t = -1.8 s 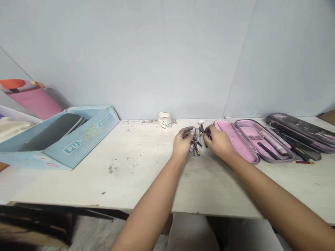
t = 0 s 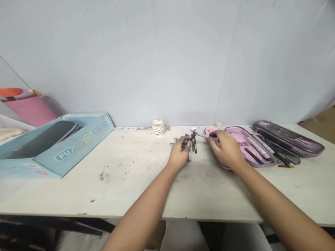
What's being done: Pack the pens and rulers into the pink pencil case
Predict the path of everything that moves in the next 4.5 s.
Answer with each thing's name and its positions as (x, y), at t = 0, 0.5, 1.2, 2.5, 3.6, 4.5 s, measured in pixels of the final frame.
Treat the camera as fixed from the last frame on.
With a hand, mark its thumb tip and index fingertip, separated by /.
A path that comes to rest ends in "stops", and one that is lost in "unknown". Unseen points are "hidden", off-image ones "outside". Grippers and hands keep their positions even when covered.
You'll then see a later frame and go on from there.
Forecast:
pale lilac pen: (205, 137) (203, 146) (202, 146) hidden (212, 147) (255, 137)
left hand: (189, 145)/(192, 141) (195, 151)/(198, 145) (194, 150)/(196, 146) (201, 146)/(200, 133) (208, 155)/(205, 156) (255, 152)/(250, 149)
right hand: (211, 141)/(211, 138) (212, 143)/(209, 145) (212, 144)/(212, 148) unknown

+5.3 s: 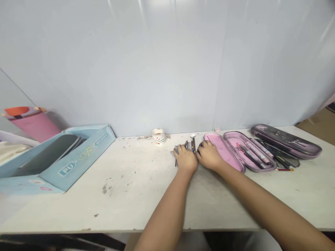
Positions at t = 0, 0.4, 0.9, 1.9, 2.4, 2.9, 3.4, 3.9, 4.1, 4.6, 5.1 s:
slim black pen: (194, 145) (195, 147) (213, 143) (236, 151) (250, 156) (250, 156) hidden hidden hidden hidden hidden
short red pencil: (187, 159) (187, 159) (187, 159) hidden hidden (198, 147) (218, 142) (220, 141) (218, 143) (210, 150) (214, 155)
white pencil sharpener: (193, 135) (193, 135) (193, 135) (193, 135) (193, 135) (193, 135) (192, 134) (197, 129) (198, 137) (201, 150) (206, 154)
left hand: (195, 153)/(189, 152) (196, 155)/(190, 154) (211, 146)/(214, 147) (209, 147)/(208, 145) (181, 148)/(183, 147) (198, 149)/(201, 147) (192, 132)/(190, 132) (198, 127)/(198, 126) (200, 134)/(200, 132) (206, 152)/(202, 145) (209, 157)/(210, 148)
right hand: (197, 152)/(198, 152) (199, 157)/(198, 155) (216, 144)/(213, 144) (246, 152)/(246, 150) (187, 163)/(190, 160) (202, 153)/(202, 151) (220, 146)/(219, 144) (222, 144)/(220, 143) (220, 146)/(217, 145) (216, 153)/(212, 151) (218, 156)/(217, 160)

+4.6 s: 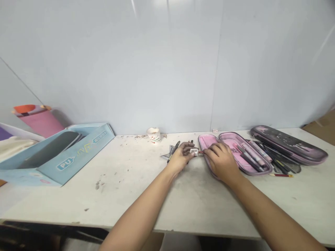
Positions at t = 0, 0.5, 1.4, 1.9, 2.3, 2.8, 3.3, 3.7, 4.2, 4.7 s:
short red pencil: (203, 152) (207, 158) (206, 158) (205, 157) (204, 155) (202, 153) (200, 151) (206, 149) (206, 148) hidden
white pencil sharpener: (194, 151) (199, 156) (199, 155) (197, 154) (193, 153) (194, 151) (191, 150) (193, 150) stops
left hand: (197, 154)/(195, 147) (200, 160)/(201, 150) (199, 160)/(203, 156) (201, 159)/(201, 155) (198, 152)/(198, 150) (199, 154)/(199, 152) (196, 151)/(194, 149) stops
right hand: (208, 156)/(204, 154) (211, 159)/(210, 162) (201, 155)/(207, 163) (201, 155)/(205, 164) (205, 156)/(203, 156) (203, 156)/(204, 159) (203, 153)/(201, 154) (208, 152)/(205, 152) (209, 154)/(202, 145) (236, 146)/(239, 147)

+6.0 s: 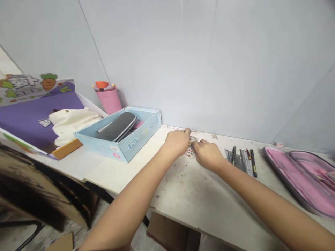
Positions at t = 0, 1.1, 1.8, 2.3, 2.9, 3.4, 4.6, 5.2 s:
patterned paper cup: (191, 147) (203, 132) stops
short pencil with yellow end: (249, 155) hidden hidden hidden (265, 145) outside outside hidden
black pen with gold trim: (253, 163) (253, 163) (253, 163) (253, 163) (253, 163) (253, 163) (280, 150) (291, 166)
left hand: (192, 144)/(188, 141) (295, 147)/(296, 136) (283, 134)/(282, 131) (246, 153)/(244, 151) (265, 145)/(259, 147) outside (291, 167)/(285, 161) (289, 172)/(284, 168)
right hand: (196, 150)/(195, 150) (307, 145)/(298, 137) (308, 140)/(303, 136) (251, 149)/(249, 147) (268, 151)/(265, 147) outside (292, 157)/(283, 159) (309, 169)/(298, 168)

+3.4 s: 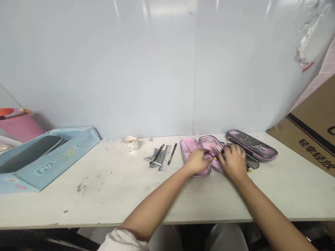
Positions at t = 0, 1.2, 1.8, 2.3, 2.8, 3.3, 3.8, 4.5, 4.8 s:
black pen with gold trim: (172, 154) (181, 146) (190, 156) (189, 152) (188, 151) (189, 152) (187, 156) (187, 152) (214, 148)
left hand: (213, 159)/(212, 153) (181, 158)/(182, 155) (183, 162)/(186, 159) (183, 159)/(184, 153) (183, 160)/(185, 152) (182, 159)/(183, 152) (182, 163)/(183, 150) (176, 153)/(179, 152) (190, 157)/(191, 149)
right hand: (219, 153)/(221, 151) (183, 151)/(183, 153) (194, 156)/(192, 157) (195, 154)/(195, 152) (194, 155)/(192, 153) (195, 155)/(194, 152) (194, 157)/(191, 154) (197, 154)/(194, 153) (212, 150)/(213, 148)

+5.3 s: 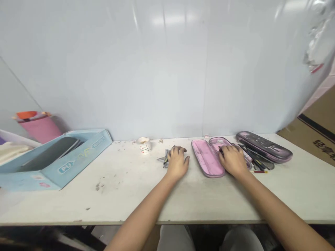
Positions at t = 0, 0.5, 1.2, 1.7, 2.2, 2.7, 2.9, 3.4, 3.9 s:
black pen with yellow-green marking: (166, 159) (172, 149) (231, 144) (228, 152) (231, 161) stops
long clear set square: (172, 158) (172, 158) (172, 158) (172, 158) (172, 158) (172, 158) (174, 164) (173, 163) (175, 156)
clear triangular set square: (162, 160) (162, 160) (162, 160) (162, 160) (159, 163) (152, 166) (153, 167) stops
clear grey protractor: hidden hidden (173, 159) (173, 159) (173, 159) (172, 169) (179, 170) (182, 169) (182, 169)
left hand: (188, 157)/(187, 152) (169, 158)/(169, 158) (230, 162)/(226, 155) (221, 155)/(219, 147) (173, 167)/(170, 159) (163, 170)/(167, 161) (168, 166)/(173, 160) (166, 164)/(169, 158) (169, 159)/(171, 150)
right hand: (220, 152)/(221, 152) (178, 155)/(180, 157) (230, 151)/(234, 151) (231, 155)/(233, 154) (181, 162)/(182, 161) (179, 174)/(175, 171) (183, 173)/(182, 174) (169, 149)/(168, 152) (176, 153)/(175, 144)

